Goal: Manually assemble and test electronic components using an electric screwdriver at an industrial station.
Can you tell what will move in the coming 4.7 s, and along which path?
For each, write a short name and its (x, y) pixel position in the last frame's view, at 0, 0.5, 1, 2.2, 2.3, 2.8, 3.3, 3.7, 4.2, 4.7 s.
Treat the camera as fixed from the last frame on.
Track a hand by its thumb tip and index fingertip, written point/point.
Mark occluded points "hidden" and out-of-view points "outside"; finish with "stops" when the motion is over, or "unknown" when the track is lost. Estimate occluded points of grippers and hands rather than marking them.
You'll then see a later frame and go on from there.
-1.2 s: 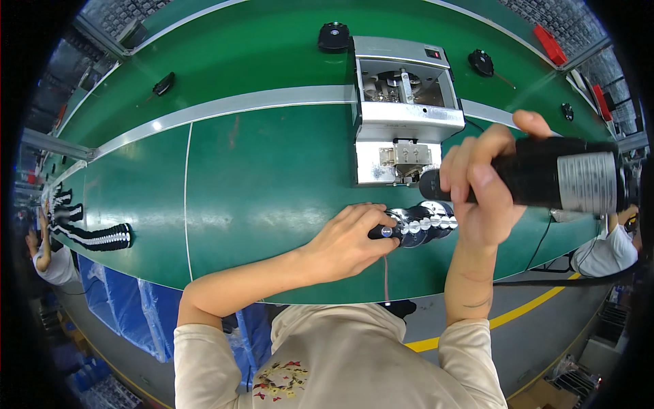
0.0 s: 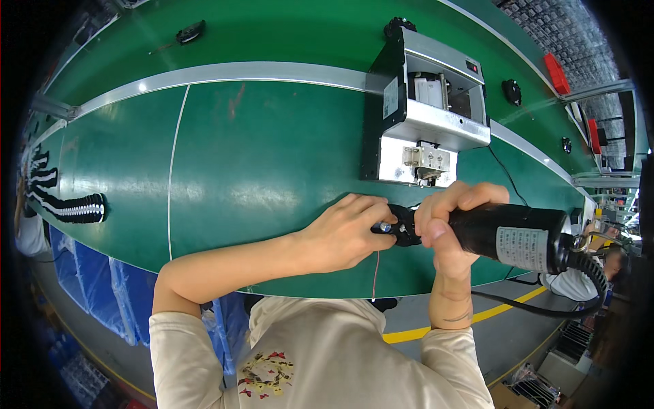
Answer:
black electric screwdriver: (490, 232) (539, 173) (534, 226) (485, 273) (480, 275) (532, 258) (543, 248) (538, 236) (547, 246) (544, 243)
black round component with red wire: (384, 225) (385, 226) (384, 225) (382, 226) (382, 227) (376, 226) (211, 18) stops
black round component with red wire: (190, 32) (190, 32) (190, 32) (190, 32) (190, 32) (190, 32) (190, 32) (328, 25) (332, 69) (404, 226)
left hand: (375, 248)/(389, 242) (380, 246)/(391, 242) (377, 247)/(391, 241) (375, 251)/(392, 243) (374, 252)/(391, 243) (368, 250)/(388, 234) (245, 54)/(251, 27) (303, 46)/(338, 31) (268, 105)/(291, 56) (375, 241)/(394, 232)
right hand: (429, 221)/(467, 194) (509, 155)/(545, 114) (515, 211)/(566, 166) (433, 259)/(478, 241) (428, 262)/(472, 245) (528, 267)/(580, 200) (519, 242)/(564, 190) (509, 231)/(545, 184) (511, 241)/(549, 190) (504, 239)/(539, 183)

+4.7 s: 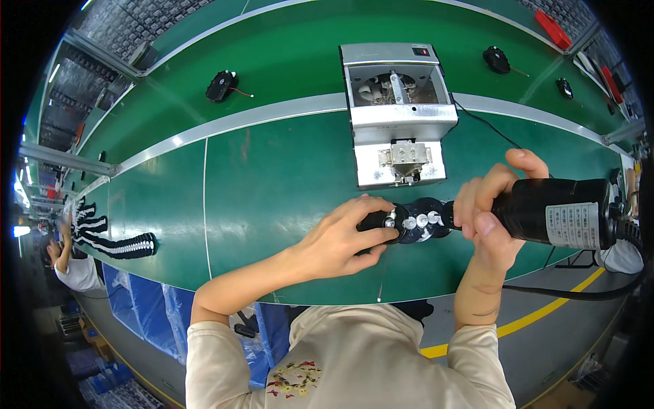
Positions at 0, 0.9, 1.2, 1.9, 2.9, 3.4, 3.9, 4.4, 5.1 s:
black electric screwdriver: (533, 212) (530, 193) (513, 150) (486, 149) (470, 200) (477, 113) (466, 225) (442, 257) (537, 219)
black round component with red wire: (378, 224) (387, 221) (391, 221) (384, 224) (387, 224) (388, 223) (391, 225) (395, 226) (381, 226)
right hand: (477, 218)/(511, 143) (503, 216)/(531, 109) (474, 148)/(495, 64) (442, 148)/(473, 92) (427, 209)/(460, 146) (435, 118)/(452, 63) (433, 230)/(474, 169) (400, 255)/(443, 234) (528, 221)/(560, 144)

